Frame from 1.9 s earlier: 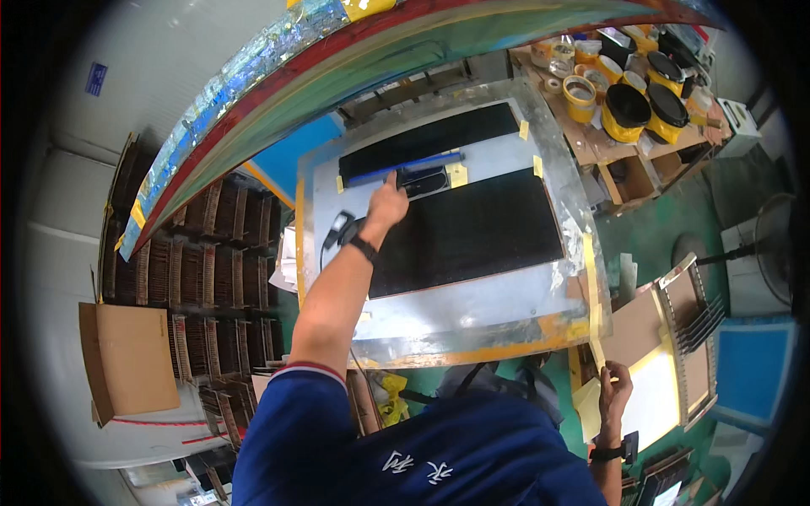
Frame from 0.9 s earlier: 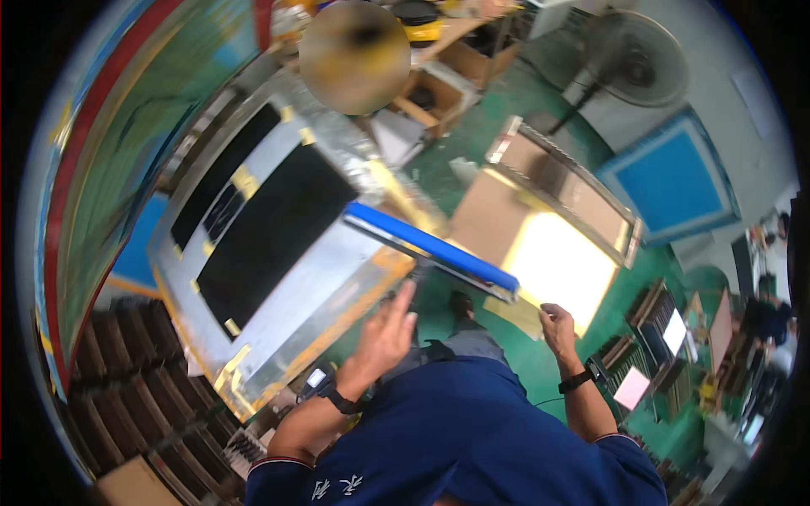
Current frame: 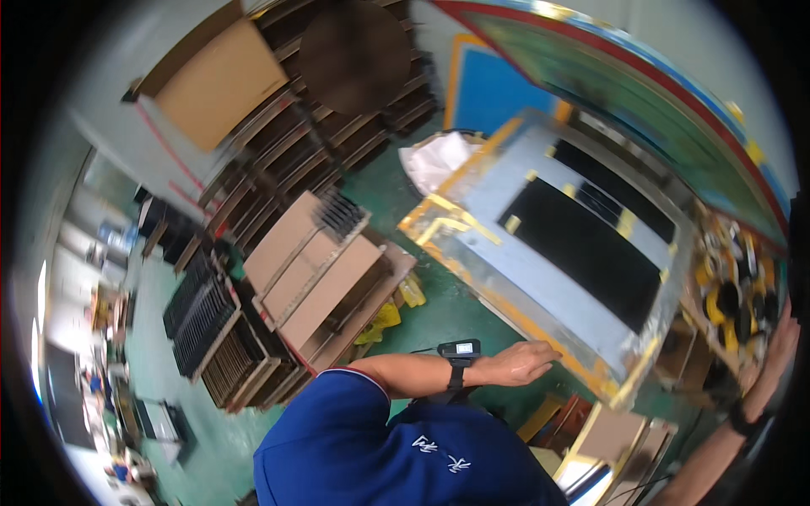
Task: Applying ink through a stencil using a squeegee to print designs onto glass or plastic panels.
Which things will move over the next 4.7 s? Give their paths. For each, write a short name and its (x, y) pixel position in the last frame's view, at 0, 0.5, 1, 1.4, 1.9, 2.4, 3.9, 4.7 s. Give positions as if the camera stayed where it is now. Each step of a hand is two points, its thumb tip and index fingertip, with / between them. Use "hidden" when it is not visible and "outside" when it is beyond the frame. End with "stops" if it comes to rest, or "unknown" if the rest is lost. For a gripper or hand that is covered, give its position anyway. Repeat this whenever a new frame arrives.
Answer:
yellow-taped printing screen frame: (621, 131) (573, 195) (559, 213) (555, 216) (567, 211) stops
metal squeegee with red blade: hidden (616, 107) (631, 118) (614, 128) (585, 178) (576, 205) (579, 206) (609, 170)
left hand: (548, 367)/(559, 354) (495, 240)/(499, 221) (478, 268)/(477, 274) (480, 267)/(474, 277) (486, 270)/(478, 275) (539, 206)/(541, 207) (532, 200)/(540, 199) (567, 154)/(574, 157)

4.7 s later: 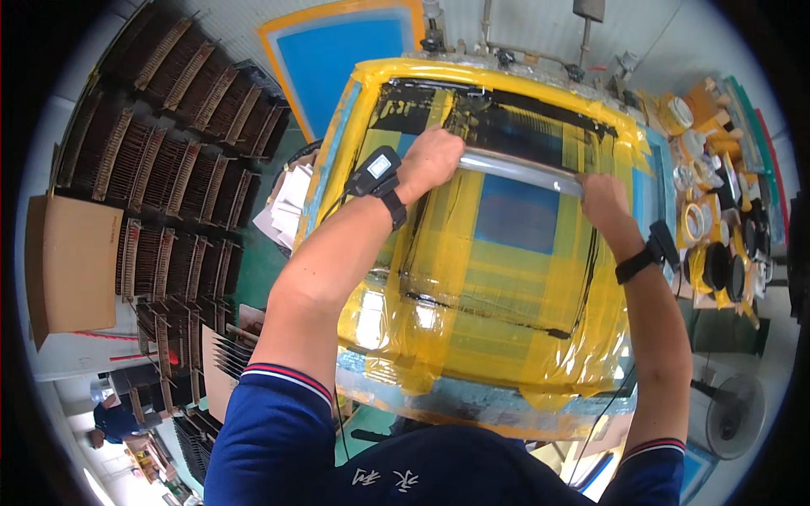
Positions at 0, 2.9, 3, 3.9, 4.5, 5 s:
metal squeegee with red blade: (519, 170) (543, 53) (543, 53) hidden hidden hidden
small black glass panel: hidden hidden hidden (332, 413) (311, 441) (256, 402)
left hand: (443, 158)/(455, 156) (464, 200)/(466, 191) (465, 200)/(467, 191) (294, 422)/(292, 401) (286, 455)/(285, 441) (244, 412)/(238, 398)
right hand: (585, 194)/(576, 184) (575, 236)/(568, 231) (574, 236)/(567, 231) (375, 405)/(373, 399) (337, 427)/(339, 422) (282, 408)/(276, 397)

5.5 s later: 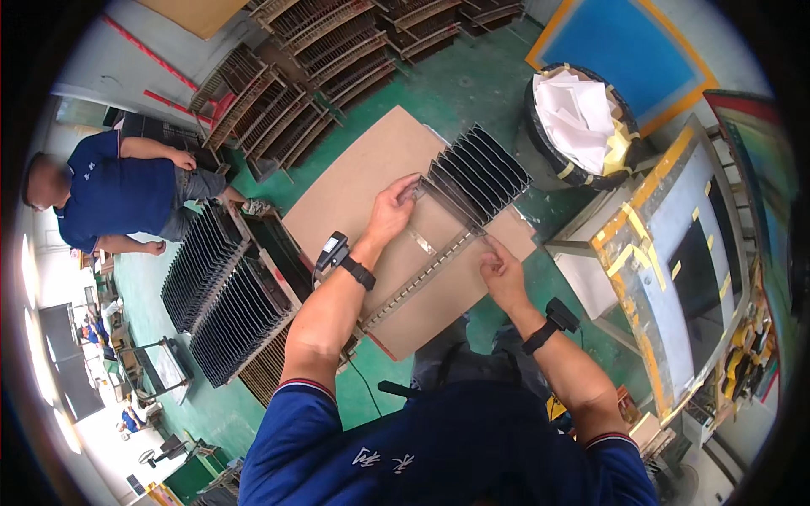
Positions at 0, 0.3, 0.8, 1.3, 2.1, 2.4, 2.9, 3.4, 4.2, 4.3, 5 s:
small black glass panel: hidden hidden hidden hidden hidden hidden hidden hidden (660, 427) (650, 420) (626, 391)
left hand: (412, 196)/(417, 174) (416, 190)/(422, 171) (417, 187)/(422, 169) (465, 293)/(473, 278) (596, 393)/(598, 379) (604, 401)/(607, 391) (591, 404)/(598, 392) (578, 405)/(585, 393) (659, 400)/(657, 396) (650, 399)/(648, 395) (595, 387)/(598, 372)
right hand: (482, 265)/(486, 239) (479, 263)/(483, 236) (480, 259)/(484, 235) (557, 335)/(560, 322) (650, 459)/(646, 464) (651, 454)/(649, 456) (657, 441)/(658, 445) (654, 444)/(659, 444) (666, 436)/(666, 439) (661, 427)/(662, 430) (671, 386)/(627, 387)

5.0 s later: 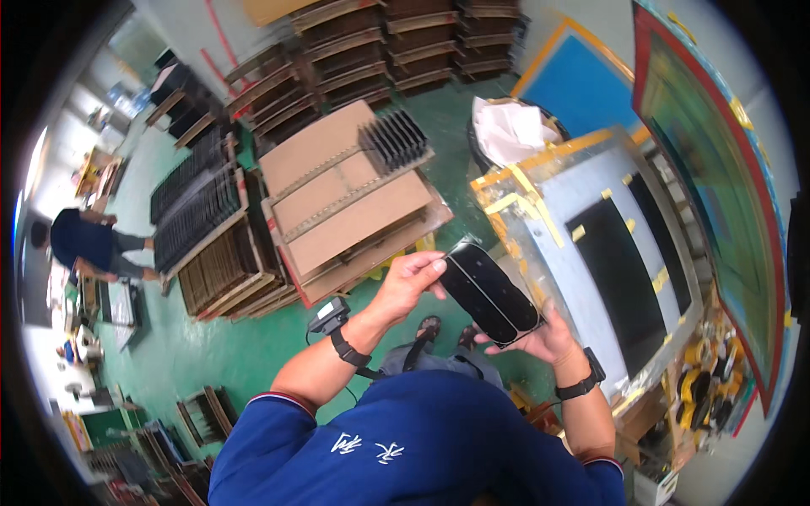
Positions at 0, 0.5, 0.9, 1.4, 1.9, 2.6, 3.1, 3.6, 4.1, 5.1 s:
small black glass panel: (489, 292) (445, 305) (386, 314) (358, 323) (362, 331) (385, 307) (372, 315) (405, 334) (432, 324) (414, 329)
left hand: (441, 265)/(451, 262) (374, 292)/(393, 283) (345, 318)/(356, 316) (331, 325)/(342, 321) (262, 319)/(268, 312) (354, 286)/(364, 293) (336, 304)/(344, 307) (373, 312)/(379, 321) (403, 304)/(409, 313) (384, 311)/(390, 322)
right hand: (551, 296)/(498, 302) (478, 339)/(474, 275) (432, 335)/(405, 283) (394, 343)/(358, 303) (401, 349)/(377, 307) (420, 335)/(417, 287) (448, 222)/(461, 179) (561, 257)/(587, 242) (564, 299)/(585, 283) (560, 272)/(579, 254)

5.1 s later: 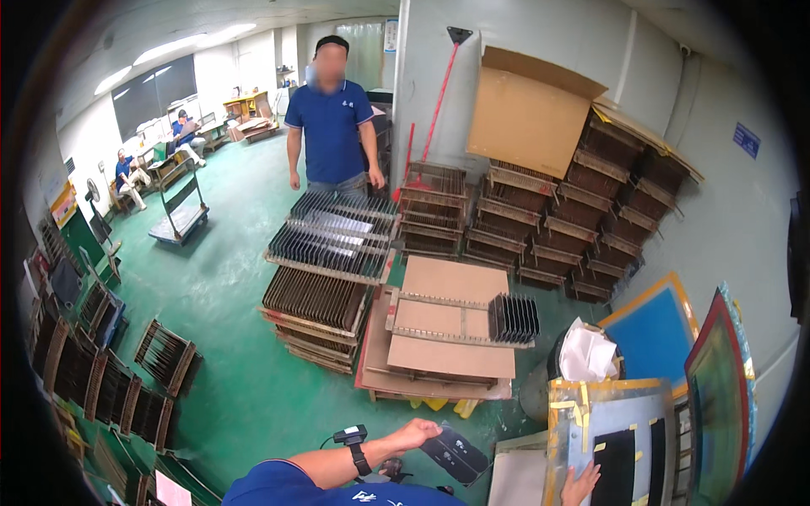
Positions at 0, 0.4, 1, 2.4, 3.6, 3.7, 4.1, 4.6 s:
small black glass panel: (454, 455) (448, 457) (445, 463) (647, 481) hidden hidden hidden (644, 478)
left hand: (442, 430)/(439, 440) (433, 433)/(434, 441) (441, 434)/(440, 441) (614, 446)/(611, 445) (614, 463)/(614, 458) (610, 463)/(611, 458) (606, 465)/(612, 458) (594, 462)/(602, 463)
right hand: (571, 471)/(592, 462) (574, 479)/(595, 471) (679, 493)/(676, 474) outside/(654, 497) (631, 504)/(635, 503) (630, 505)/(634, 505) outside outside

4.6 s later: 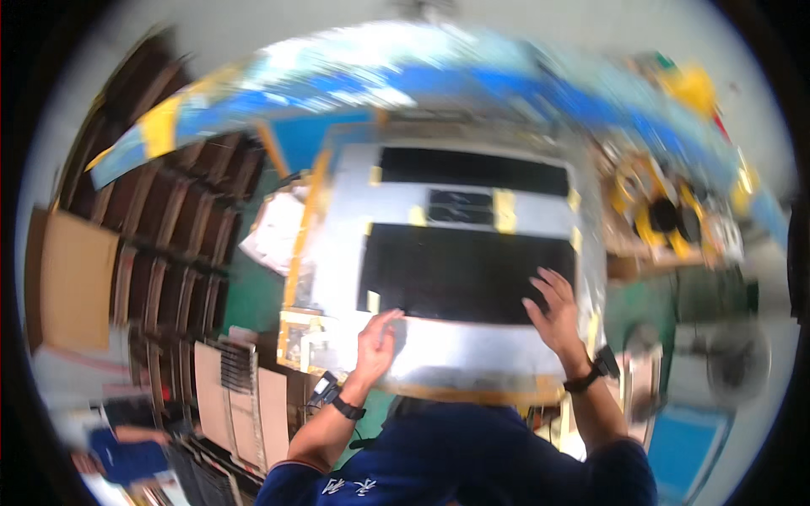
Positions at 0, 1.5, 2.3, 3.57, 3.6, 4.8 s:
blue cleaning roller: hidden (566, 466) (602, 454) (578, 462) (581, 463) (537, 454)
left hand: (389, 328)/(396, 312) (546, 475)/(552, 462) (578, 469)/(576, 460) (556, 479)/(558, 466) (559, 480)/(562, 466) (507, 485)/(500, 471)
right hand: (530, 302)/(536, 280) (546, 494)/(539, 496) (549, 497)/(541, 499) (625, 462)/(624, 460) (625, 461)/(624, 460) (633, 462)/(630, 456)

